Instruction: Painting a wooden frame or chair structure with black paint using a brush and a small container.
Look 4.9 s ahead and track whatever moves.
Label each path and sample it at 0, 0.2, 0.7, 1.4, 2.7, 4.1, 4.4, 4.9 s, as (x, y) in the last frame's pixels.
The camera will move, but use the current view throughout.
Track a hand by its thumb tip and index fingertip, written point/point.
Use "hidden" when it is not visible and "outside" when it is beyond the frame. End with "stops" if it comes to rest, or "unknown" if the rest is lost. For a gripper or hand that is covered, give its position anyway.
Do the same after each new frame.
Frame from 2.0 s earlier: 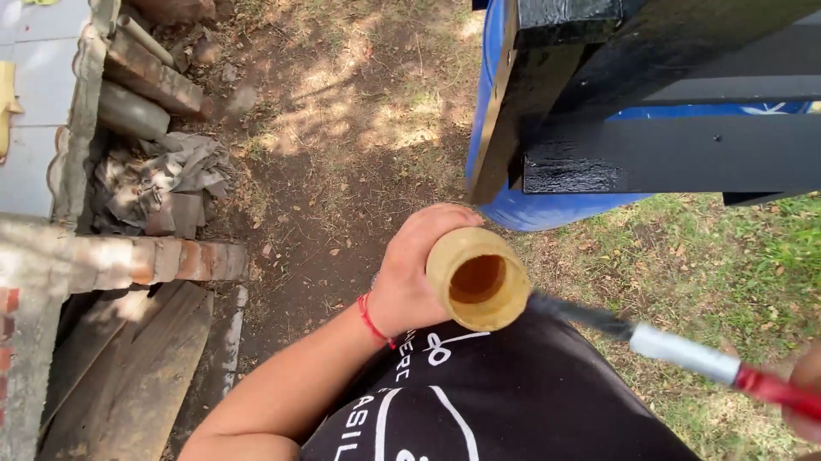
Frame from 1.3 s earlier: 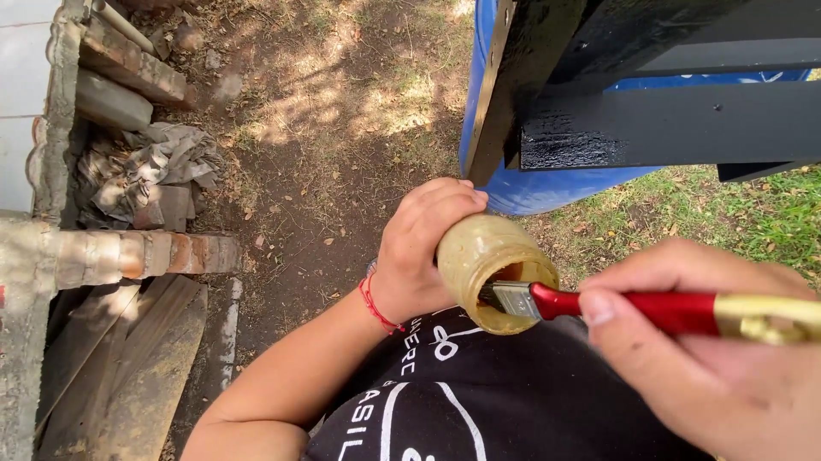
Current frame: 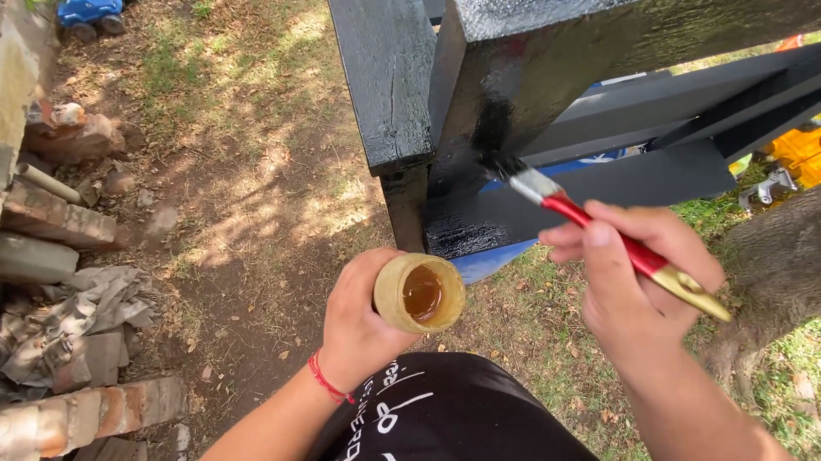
small yellowish jar: (418, 293) (414, 296) (399, 298) (382, 303) (359, 317) (263, 325) (264, 328) (277, 335)
red-handled paintbrush: (593, 228) (615, 205) (584, 264) (520, 243) (606, 262) (467, 235) (460, 236) (513, 224)
left hand: (434, 306)/(411, 265) (431, 309)/(405, 267) (424, 313)/(390, 268) (405, 319)/(372, 273) (382, 336)/(346, 286) (298, 336)/(256, 290) (298, 340)/(261, 292) (315, 346)/(276, 298)
right hand: (590, 225)/(587, 206) (608, 198)/(600, 175) (581, 270)/(577, 255) (518, 265)/(516, 244) (604, 318)/(599, 288) (460, 253)/(458, 235) (467, 254)/(449, 238) (513, 239)/(506, 230)

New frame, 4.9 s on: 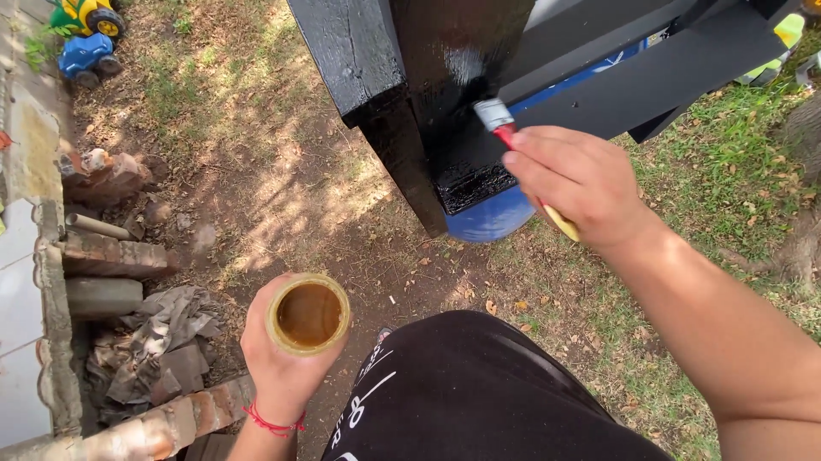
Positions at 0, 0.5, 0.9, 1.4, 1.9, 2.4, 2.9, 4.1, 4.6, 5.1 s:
small yellowish jar: (308, 315) (295, 305) (274, 287) (250, 272) (242, 253) (238, 247) (240, 249) (226, 254) stops
red-handled paintbrush: (520, 151) (495, 161) (517, 181) (513, 164) (564, 133) (488, 174) (541, 156) (579, 150) (535, 131) outside
left hand: (347, 319)/(298, 280) (341, 307)/(288, 267) (325, 298)/(275, 252) (301, 287)/(257, 244) (291, 275)/(251, 229) (290, 266)/(253, 224) (292, 269)/(251, 223) (284, 272)/(221, 222) unknown
right hand: (523, 168)/(513, 159) (491, 185)/(486, 166) (509, 183)/(507, 172) (516, 155)/(509, 146) (581, 142)/(569, 119) (478, 175)/(478, 159) (527, 163)/(525, 146) (601, 159)/(589, 138) (545, 125)/(532, 106) outside

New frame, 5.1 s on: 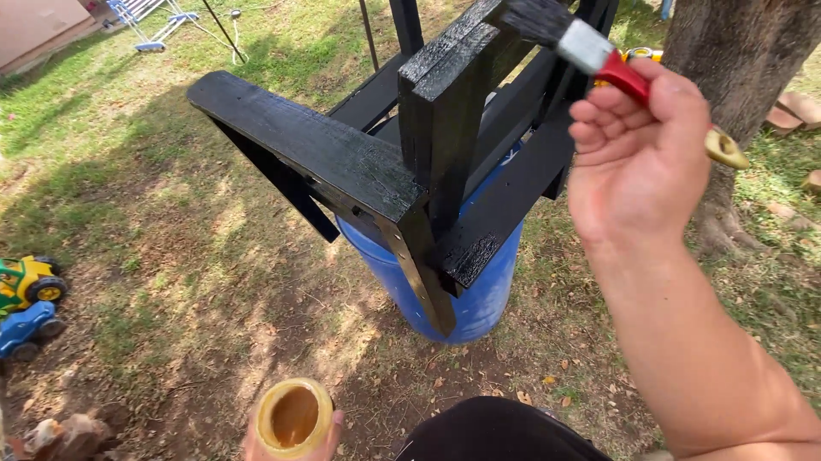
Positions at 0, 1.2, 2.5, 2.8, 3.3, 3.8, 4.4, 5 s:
small yellowish jar: (294, 417) (268, 417) (240, 441) (244, 437) (241, 433) (248, 423) (249, 420) (264, 414)
red-handled paintbrush: (622, 77) (497, 223) (525, 219) (498, 236) (519, 229) (490, 239) (523, 222) (487, 261)
left hand: (341, 409)/(281, 389) (317, 428)/(264, 386) (299, 439)/(228, 411) (304, 435)/(231, 407) (299, 430)/(227, 401) (309, 422)/(249, 388) (308, 420)/(229, 389) (320, 411)/(242, 385)
right hand: (658, 84)/(630, 66) (499, 217)/(488, 212) (536, 215)/(525, 212) (497, 229)/(489, 233) (522, 226)/(512, 220) (492, 238)/(481, 235) (520, 220)/(513, 211) (480, 265)/(470, 257)

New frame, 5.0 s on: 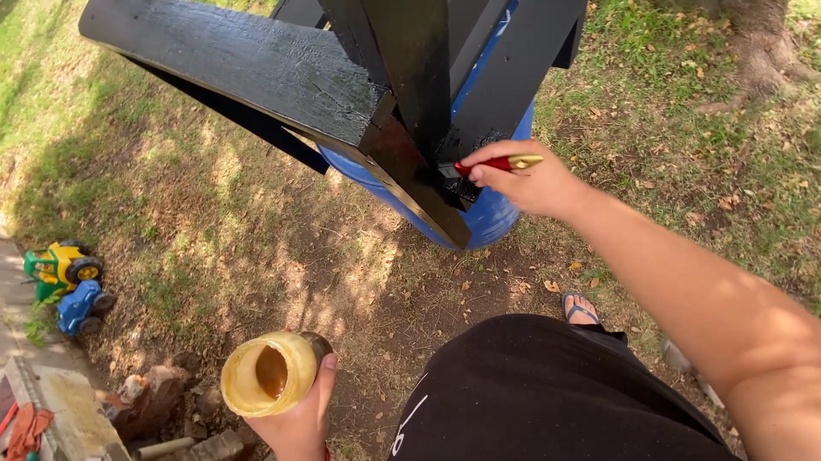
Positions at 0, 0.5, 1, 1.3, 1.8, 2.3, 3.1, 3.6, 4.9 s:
small yellowish jar: (272, 373) (343, 386) (409, 421) (414, 418) (414, 405) (417, 396) (444, 385) (448, 380) (386, 396)
red-handled paintbrush: (482, 166) (496, 146) (477, 136) (464, 161) (463, 167) (485, 187) (474, 175) (482, 181) (479, 144)
left hand: (329, 359)/(243, 350) (396, 358)/(333, 347) (456, 374)/(386, 386) (464, 374)/(385, 387) (459, 361)/(388, 374) (461, 354)/(385, 367) (484, 341)/(414, 355) (486, 335)/(417, 350) (437, 362)/(368, 359)
right hand: (474, 173)/(462, 166) (508, 162)/(486, 153) (505, 137)/(479, 146) (477, 165)/(462, 173) (481, 165)/(459, 175) (496, 192)/(477, 194) (505, 203)/(459, 187) (490, 183)/(476, 173) (488, 148)/(460, 150)

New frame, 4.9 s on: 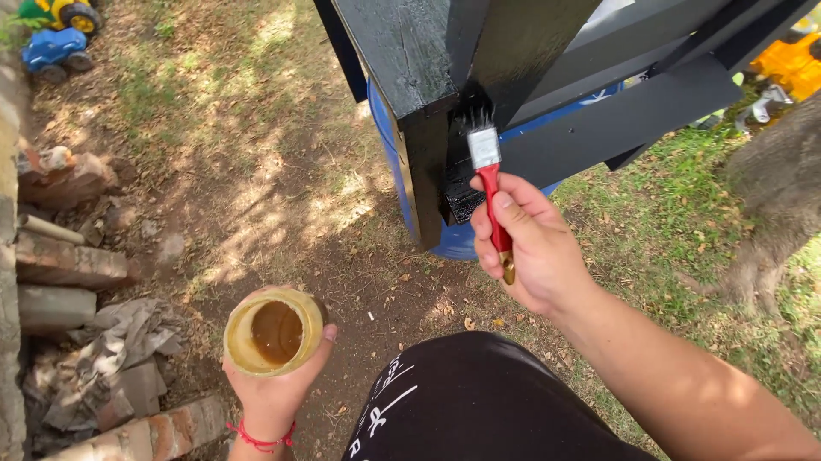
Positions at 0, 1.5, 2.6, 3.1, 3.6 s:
small yellowish jar: (273, 330) (310, 366) (317, 356) stops
red-handled paintbrush: (491, 190) (494, 205) (474, 205) (483, 216) (527, 196)
left hand: (334, 332)/(279, 292) (369, 351)/(304, 326) (377, 341)/(311, 313) (378, 333)/(316, 304) (374, 337)/(310, 308)
right hand: (496, 198)/(474, 183) (496, 205)/(480, 210) (473, 206)/(458, 203) (485, 214)/(467, 216) (528, 195)/(514, 198)

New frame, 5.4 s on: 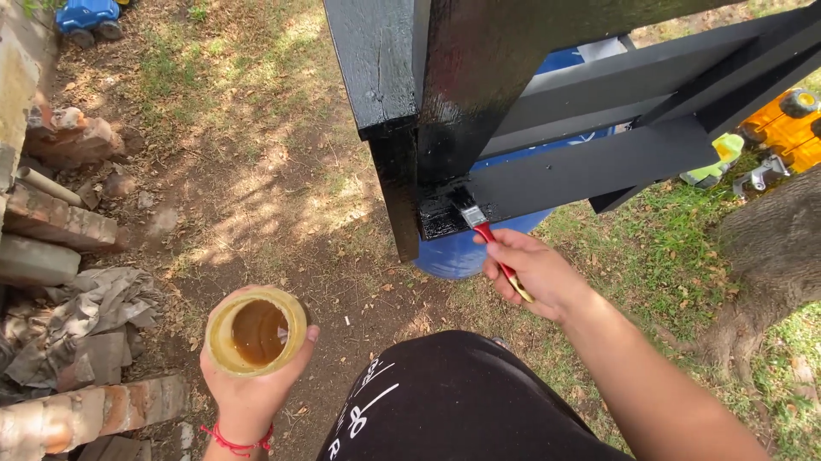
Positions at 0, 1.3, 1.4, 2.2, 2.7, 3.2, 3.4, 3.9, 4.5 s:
red-handled paintbrush: (490, 242) (545, 245) (509, 247) (591, 219) (530, 179) (667, 201) (494, 244) (553, 171) (500, 221)
left hand: (253, 323)/(246, 297) (305, 332)/(249, 288) stops
right hand: (492, 246)/(476, 242) (550, 247)/(522, 239) (512, 243)/(487, 242) (590, 234)/(552, 225) (531, 183)/(503, 183) (660, 235)/(599, 218) (499, 242)/(474, 244) (559, 173)/(517, 163) (505, 223)/(476, 223)

